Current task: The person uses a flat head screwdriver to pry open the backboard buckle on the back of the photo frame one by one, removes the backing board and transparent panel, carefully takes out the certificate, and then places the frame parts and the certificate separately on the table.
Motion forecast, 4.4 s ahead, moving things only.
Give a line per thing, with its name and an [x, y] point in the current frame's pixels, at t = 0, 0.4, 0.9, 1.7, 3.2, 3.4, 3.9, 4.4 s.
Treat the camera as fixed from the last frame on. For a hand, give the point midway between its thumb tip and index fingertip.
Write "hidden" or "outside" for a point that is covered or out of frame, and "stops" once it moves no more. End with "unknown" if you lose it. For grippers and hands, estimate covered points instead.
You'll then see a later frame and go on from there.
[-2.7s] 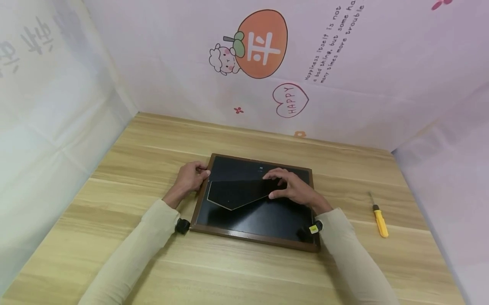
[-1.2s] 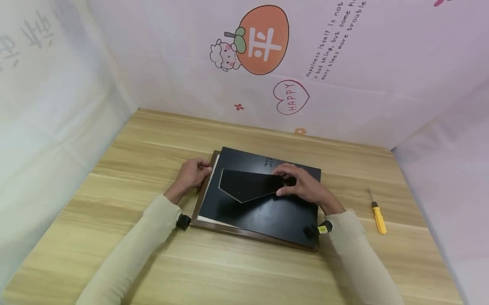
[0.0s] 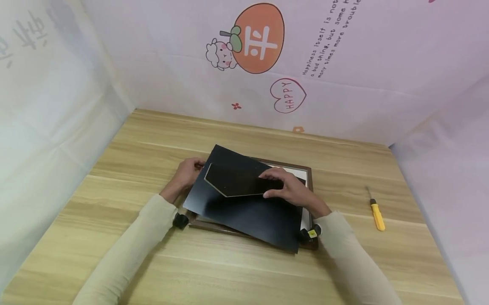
black backing board with stand: [248, 197] [247, 198] [246, 199] [247, 200] [247, 201] [248, 202] [253, 204] [271, 190]
right hand: [266, 187] [262, 190] [259, 192] [277, 186] [292, 185] [292, 187] [300, 189] [321, 187]

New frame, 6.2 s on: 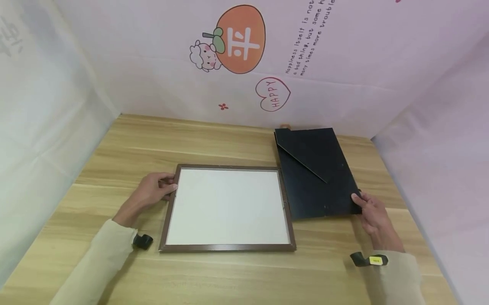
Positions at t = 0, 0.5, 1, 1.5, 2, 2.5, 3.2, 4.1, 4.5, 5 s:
black backing board with stand: [316, 173] [316, 181] [317, 183] [320, 186] [321, 186] [321, 187] stops
right hand: [353, 191] [355, 199] [359, 202] [360, 208] [362, 210] [362, 210] [360, 210] [333, 198] [298, 203] [266, 218]

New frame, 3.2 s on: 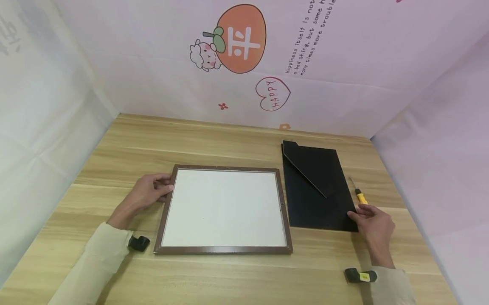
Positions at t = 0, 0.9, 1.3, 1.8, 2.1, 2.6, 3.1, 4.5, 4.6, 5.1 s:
right hand: [360, 210] [333, 198] [298, 203] [267, 218] [258, 222] [252, 227] [248, 230] [245, 235] [245, 234] [250, 234]

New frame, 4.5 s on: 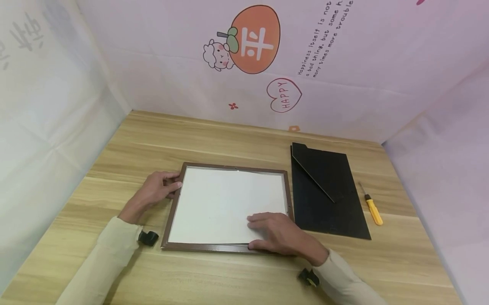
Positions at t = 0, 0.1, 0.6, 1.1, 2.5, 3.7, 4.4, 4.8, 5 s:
brown wooden photo frame: [231, 208] [231, 208] [232, 208] [232, 208] [231, 215] [232, 219] stops
pink-bordered certificate with white back: [231, 206] [231, 205] [232, 200] [231, 205] [264, 129] [265, 151] [259, 157] [250, 154] [248, 152]
right hand: [253, 236] [253, 235] [257, 234] [255, 234] [301, 151] [290, 166] [276, 171] [262, 166] [257, 162]

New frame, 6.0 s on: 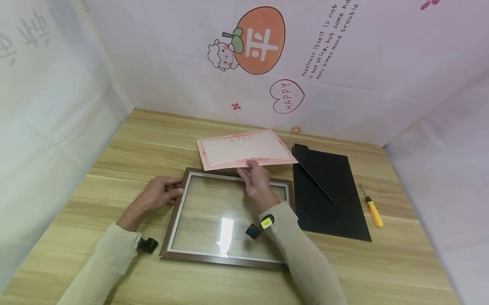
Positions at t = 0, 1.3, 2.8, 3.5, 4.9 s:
right hand: [251, 160] [246, 158] [250, 159] [289, 172] [293, 182]

